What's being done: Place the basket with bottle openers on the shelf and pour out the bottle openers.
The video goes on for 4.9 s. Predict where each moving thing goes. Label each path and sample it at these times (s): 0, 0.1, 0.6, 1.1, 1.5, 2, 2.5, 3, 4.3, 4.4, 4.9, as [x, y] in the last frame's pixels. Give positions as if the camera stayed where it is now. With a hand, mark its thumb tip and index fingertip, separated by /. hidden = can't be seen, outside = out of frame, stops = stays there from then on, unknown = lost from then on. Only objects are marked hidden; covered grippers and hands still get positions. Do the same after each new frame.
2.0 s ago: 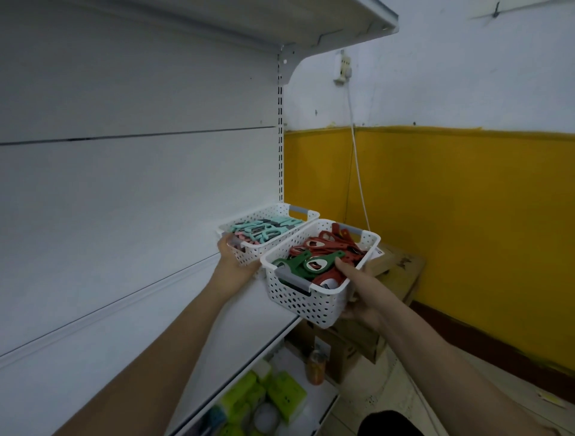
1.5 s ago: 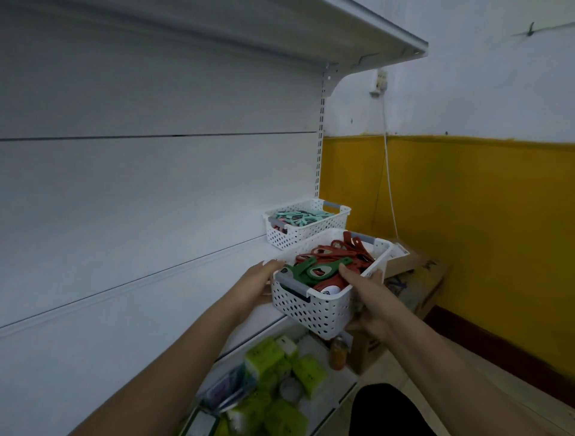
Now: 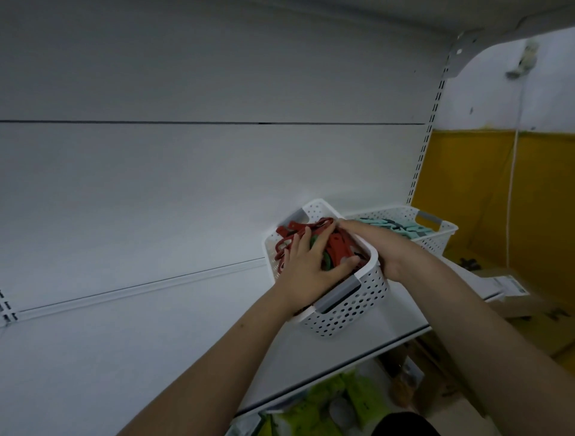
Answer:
pile of mixed-color bottle openers: [314, 246] [315, 245] [318, 246] [312, 245] [312, 246] [308, 257] [302, 262] [307, 251] [277, 278] [277, 279] [267, 296]
left hand: [360, 257]/[336, 221] [353, 258]/[336, 229] [348, 259]/[339, 220] [341, 257]/[335, 239] [320, 256]/[316, 246] [279, 265]/[272, 251] [237, 270]/[235, 265] [323, 270]/[312, 235] [244, 269]/[234, 256] [237, 270]/[231, 248] [293, 301]/[288, 256]
right hand: [332, 221]/[328, 233] [334, 219]/[329, 234] [346, 253]/[356, 230] [337, 250]/[347, 235] [329, 265]/[375, 246] [332, 264]/[371, 248] [330, 265]/[370, 248] [325, 270]/[372, 246] [297, 292]/[363, 253] [293, 294]/[364, 255] [319, 298]/[365, 263]

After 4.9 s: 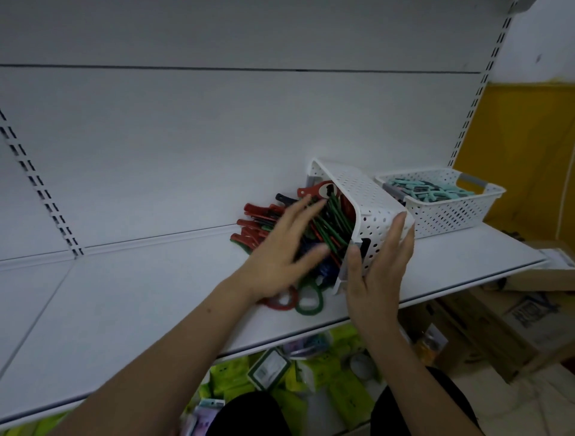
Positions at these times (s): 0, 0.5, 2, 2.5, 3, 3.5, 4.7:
white basket for bottle openers: [359, 220] [358, 217] [364, 223] [364, 223] [364, 223] [359, 220] [365, 209]
pile of mixed-color bottle openers: [301, 241] [297, 241] [266, 242] [236, 249] [221, 255] stops
left hand: [326, 247]/[323, 205] [316, 270]/[325, 240] [252, 273]/[256, 237] [204, 244]/[199, 228] [298, 230]/[295, 202] [308, 243]/[299, 213] [368, 233]/[360, 199]
right hand: [353, 241]/[403, 211] [346, 250]/[391, 216] [278, 235]/[303, 218] [242, 239]/[245, 215] [317, 186]/[308, 161] [347, 242]/[417, 206] [375, 229]/[430, 191]

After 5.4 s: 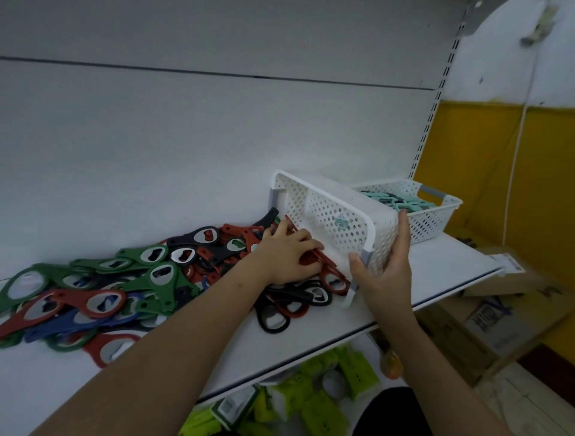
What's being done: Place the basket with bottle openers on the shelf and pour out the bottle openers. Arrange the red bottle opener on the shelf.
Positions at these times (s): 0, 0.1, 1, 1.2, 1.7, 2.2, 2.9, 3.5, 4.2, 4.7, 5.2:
white basket for bottle openers: [334, 229] [328, 229] [374, 197] [384, 203] [441, 282] [436, 274] [443, 275] [407, 246] [396, 254] [386, 234] [369, 223]
white basket of teal peelers: [413, 209] [413, 209] [413, 209] [413, 209] [413, 209] [392, 204] [400, 198] [424, 183] [392, 225] [383, 209] [367, 200]
pile of mixed-color bottle openers: [184, 280] [181, 279] [205, 274] stops
left hand: [320, 263]/[322, 245] [315, 264]/[317, 242] [286, 187]/[290, 190] [305, 168]/[322, 171] [377, 232]/[370, 249] [386, 235]/[384, 237] [380, 242]/[393, 247] [356, 172]/[363, 183] [355, 201]/[354, 198] [350, 187]/[331, 185] [337, 201]/[330, 200]
right hand: [351, 251]/[401, 207] [343, 252]/[394, 203] [433, 207]/[468, 184] [469, 204]/[445, 193] [495, 231]/[483, 242] [450, 196]/[458, 209] [464, 195]/[466, 204] [512, 163]/[510, 176] [461, 211]/[463, 200] [448, 198]/[447, 185] [435, 160]/[452, 137]

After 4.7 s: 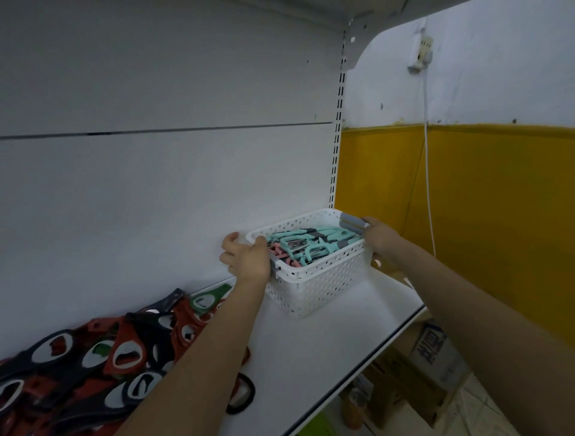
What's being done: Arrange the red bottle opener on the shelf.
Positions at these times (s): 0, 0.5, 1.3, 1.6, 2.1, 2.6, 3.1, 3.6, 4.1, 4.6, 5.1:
white basket for bottle openers: [313, 279] [289, 268] stops
white basket of teal peelers: [309, 248] [278, 238] stops
left hand: [257, 238]/[238, 237] [235, 265]/[228, 263] outside outside outside outside outside outside outside outside outside
right hand: [365, 233]/[364, 217] [336, 202]/[350, 176] outside outside outside outside outside outside outside [54, 328]/[70, 315] [88, 336]/[92, 325]

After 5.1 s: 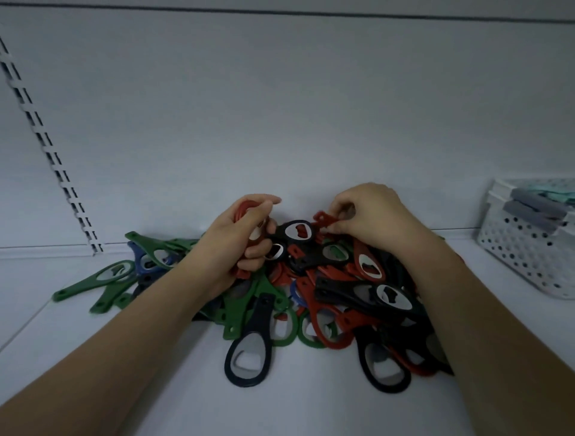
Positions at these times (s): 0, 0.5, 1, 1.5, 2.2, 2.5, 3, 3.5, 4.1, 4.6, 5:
stack of red bottle openers: [249, 232] [249, 235] [242, 240] [250, 238] [246, 242] [240, 239] [228, 238] [255, 246] [258, 247] [264, 249] [259, 240]
red bottle opener: [327, 220] [254, 231] hidden hidden hidden hidden hidden hidden hidden hidden hidden
red bottle opener: hidden hidden [282, 275] [268, 220] hidden hidden hidden hidden hidden hidden hidden
red bottle opener: [323, 316] [323, 316] [323, 316] [323, 316] [313, 283] [300, 214] hidden hidden hidden hidden hidden
pair of red bottle openers: hidden hidden hidden hidden hidden [335, 273] [335, 273] [324, 268] [340, 269] [320, 231] [304, 197]
left hand: [271, 206]/[280, 208] [249, 193]/[277, 207] [259, 203]/[259, 208] [258, 195]/[274, 210] [259, 210]/[265, 200] [251, 204]/[259, 204] [257, 218]/[252, 200] [280, 229]/[284, 208] [284, 237]/[288, 209] [286, 238]/[296, 212] [279, 224]/[283, 198]
right hand: [326, 230]/[330, 222] [286, 180]/[272, 211] [278, 265]/[304, 261] [281, 198]/[282, 209] [283, 251]/[301, 251] [305, 183]/[312, 187] [297, 223]/[304, 228] [312, 286]/[331, 274] [306, 246]/[323, 245] [322, 198]/[326, 206] [325, 175]/[330, 183]

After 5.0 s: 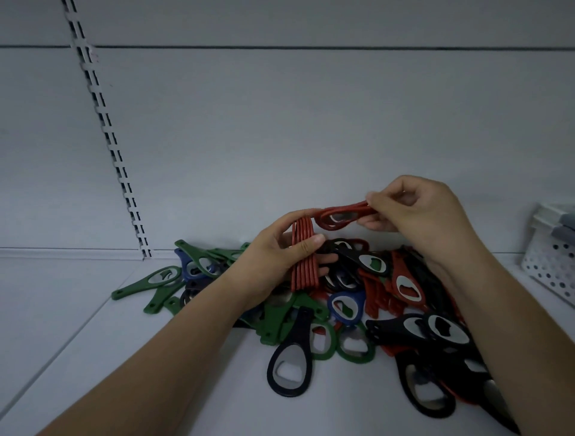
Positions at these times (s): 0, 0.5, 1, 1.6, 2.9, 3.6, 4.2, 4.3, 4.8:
stack of red bottle openers: [304, 253] [288, 239] [188, 256] [83, 283] [109, 268] stops
pair of red bottle openers: [346, 215] [296, 246] hidden hidden hidden hidden hidden hidden hidden
red bottle opener: hidden hidden hidden hidden hidden [245, 236] [329, 231] [320, 233] [328, 236]
red bottle opener: hidden hidden hidden hidden hidden hidden [398, 265] [397, 248] [343, 238]
left hand: [320, 240]/[323, 215] [289, 205]/[297, 208] [207, 246]/[210, 221] [105, 283]/[86, 264] [130, 258]/[95, 245] [254, 241]/[240, 245] [342, 231]/[352, 238] [333, 226]/[343, 235] [356, 246]/[367, 256]
right hand: [366, 195]/[371, 203] [299, 234]/[311, 243] [298, 217]/[292, 233] [110, 320]/[117, 298] [136, 292]/[152, 288] [285, 230]/[289, 222] [406, 270]/[397, 269] [403, 250]/[400, 251] [379, 263]/[388, 252]

